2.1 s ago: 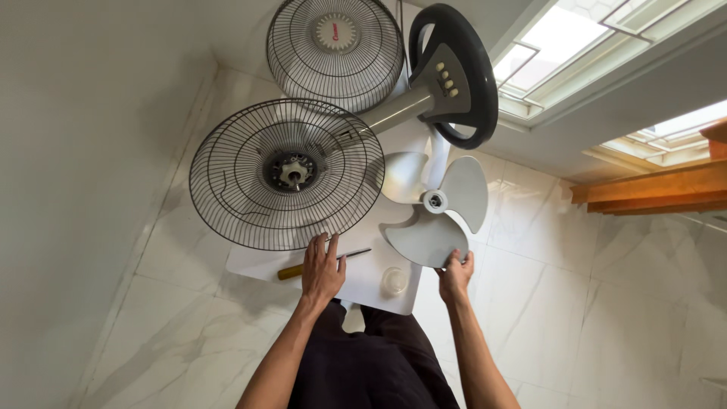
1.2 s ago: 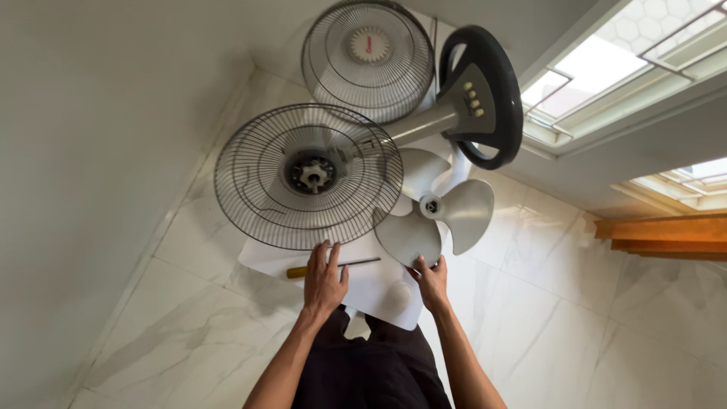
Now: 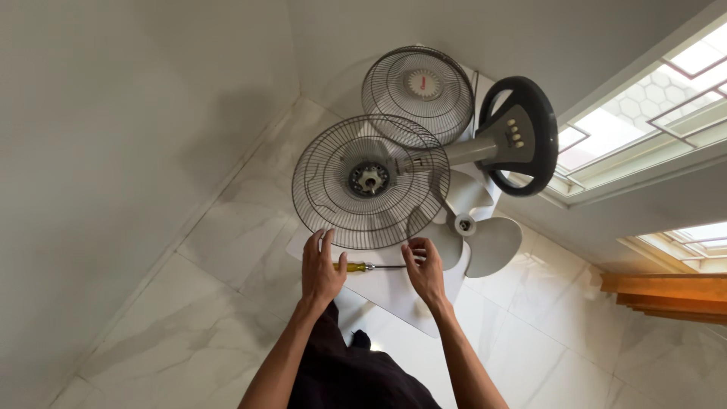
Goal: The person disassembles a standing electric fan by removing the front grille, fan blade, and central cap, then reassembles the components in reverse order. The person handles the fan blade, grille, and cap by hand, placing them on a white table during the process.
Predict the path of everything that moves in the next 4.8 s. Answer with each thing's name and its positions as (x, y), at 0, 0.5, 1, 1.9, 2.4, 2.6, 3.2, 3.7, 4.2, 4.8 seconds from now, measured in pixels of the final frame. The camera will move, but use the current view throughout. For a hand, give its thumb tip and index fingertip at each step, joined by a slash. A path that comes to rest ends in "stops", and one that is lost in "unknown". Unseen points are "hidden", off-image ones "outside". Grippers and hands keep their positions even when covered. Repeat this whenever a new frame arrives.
left hand: (345, 256)/(330, 231) (314, 219)/(284, 191) (298, 219)/(294, 199) (302, 224)/(292, 207) (301, 213)/(302, 203) (300, 211)/(302, 200) (299, 219)/(298, 205) stops
right hand: (404, 246)/(410, 246) (368, 212)/(380, 212) (367, 206)/(372, 208) (366, 208)/(371, 212) (367, 211)/(373, 218) (368, 209)/(374, 217) (368, 209)/(374, 216) (366, 209)/(373, 215) (366, 211)/(371, 205) (367, 213)/(372, 214)

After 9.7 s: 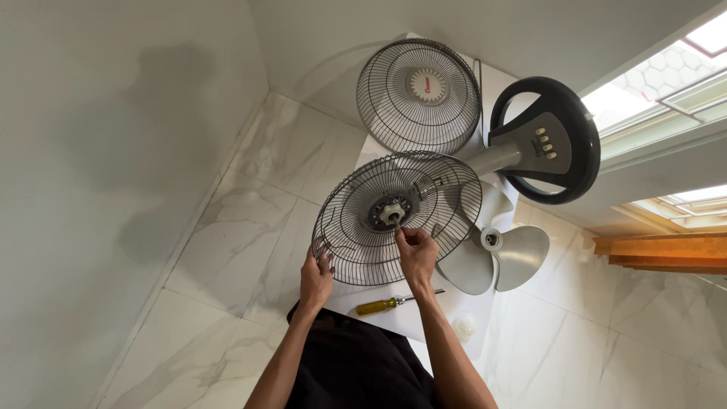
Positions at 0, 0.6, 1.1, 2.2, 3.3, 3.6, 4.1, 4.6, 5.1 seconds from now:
left hand: (325, 253)/(325, 245) (324, 254)/(322, 242) (324, 252)/(324, 241) (324, 252)/(322, 243) (323, 253)/(321, 241) (323, 252)/(322, 242) (330, 270)/(308, 254) (337, 282)/(311, 263) (368, 319)/(338, 296)
right hand: (398, 230)/(400, 232) (397, 229)/(400, 231) (398, 235)/(404, 231) (397, 236)/(401, 232) (397, 234)/(401, 231) (397, 235)/(401, 231) (393, 257)/(416, 244) (410, 287)/(432, 269) (450, 318)/(473, 297)

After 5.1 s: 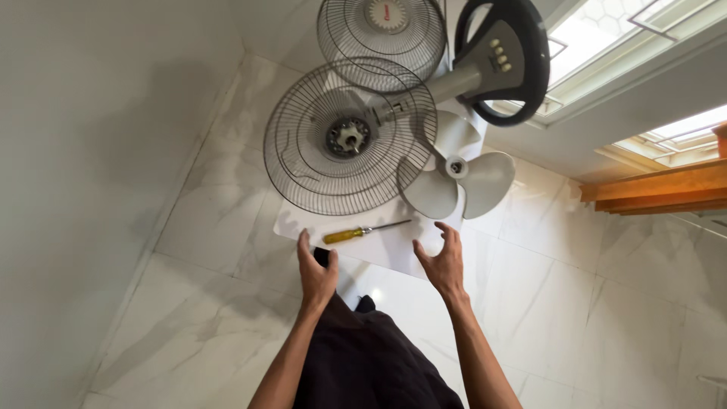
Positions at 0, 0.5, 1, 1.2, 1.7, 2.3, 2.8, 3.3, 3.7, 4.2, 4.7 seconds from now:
grey three-bladed fan propeller: (456, 167) (456, 167) (456, 167) (456, 167) (448, 167) (469, 177) (493, 186) (472, 220) (460, 249) (471, 263) (458, 270)
left hand: (334, 251)/(304, 230) (388, 260)/(371, 237) (409, 226)/(393, 215) (409, 221)/(391, 213) (401, 221)/(389, 216) (413, 229)/(406, 220) (433, 231)/(418, 216) (392, 262)/(377, 237) (384, 282)/(373, 260) (384, 290)/(385, 271) (380, 307)/(360, 283)
right hand: (414, 245)/(438, 224) (466, 263)/(485, 250) (484, 220)/(498, 216) (489, 205)/(502, 202) (490, 189)/(498, 184) (513, 195)/(513, 189) (532, 216)/(535, 207) (529, 248)/(532, 234) (521, 269)/(516, 257) (559, 295)/(524, 274) (505, 291)/(506, 274)

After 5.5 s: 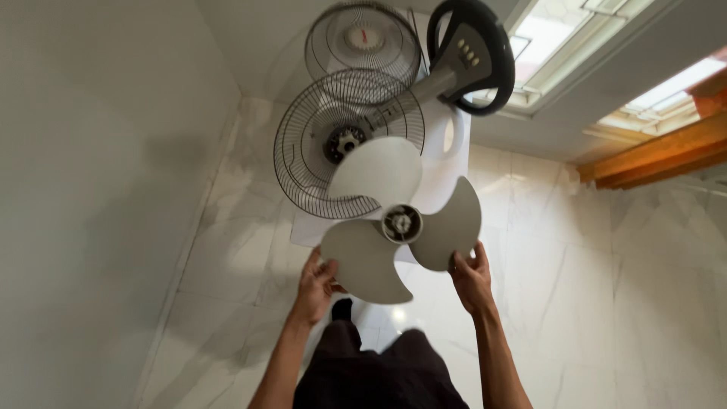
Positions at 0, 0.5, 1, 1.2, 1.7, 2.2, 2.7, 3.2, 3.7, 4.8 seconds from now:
grey three-bladed fan propeller: (401, 224) (387, 227) (380, 228) (385, 234) (382, 229) (386, 234) (382, 233) (379, 238) (388, 235) (401, 264)
left hand: (334, 259)/(335, 239) (318, 255)/(315, 236) (310, 257)/(307, 236) (313, 259)/(310, 238) (311, 257)/(308, 235) (320, 271)/(326, 237) (318, 272)/(301, 235) (317, 274)/(297, 242) (316, 293)/(335, 266) (337, 292)/(343, 290)
right hand: (456, 253)/(462, 235) (448, 236)/(444, 227) (443, 235)/(440, 231) (442, 236)/(441, 233) (445, 240)/(445, 235) (447, 239)/(446, 234) (446, 242)/(444, 235) (447, 245)/(443, 241) (459, 256)/(456, 246) (462, 281)/(454, 271)

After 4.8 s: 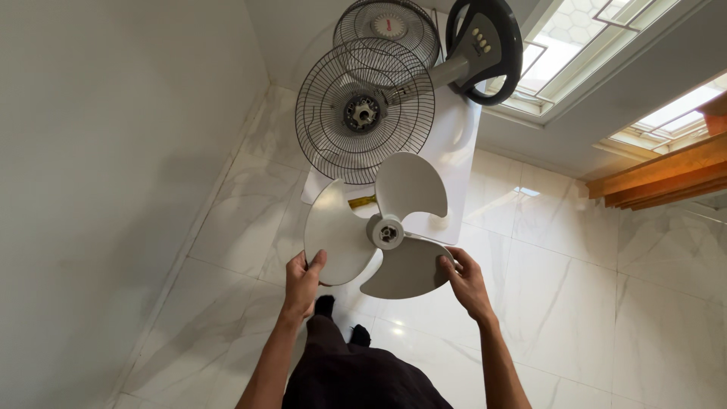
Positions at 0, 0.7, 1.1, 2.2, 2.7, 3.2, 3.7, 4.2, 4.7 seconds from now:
grey three-bladed fan propeller: (387, 234) (362, 231) (349, 233) (380, 218) (373, 211) (390, 200) (383, 203) (376, 211) (365, 203)
left hand: (324, 251)/(330, 251) (299, 246)/(308, 251) (286, 243)/(295, 250) (320, 235)/(326, 238) (316, 248)/(332, 233) (302, 232)/(324, 231) (323, 232)/(325, 223) (312, 233)/(315, 223) (294, 237)/(301, 213)
right hand: (443, 257)/(439, 250) (420, 253)/(415, 252) (404, 264)/(400, 260) (434, 242)/(432, 237) (445, 214)/(434, 215) (449, 227)/(449, 218) (439, 229)/(442, 221) (429, 235)/(431, 228) (419, 245)/(422, 236)

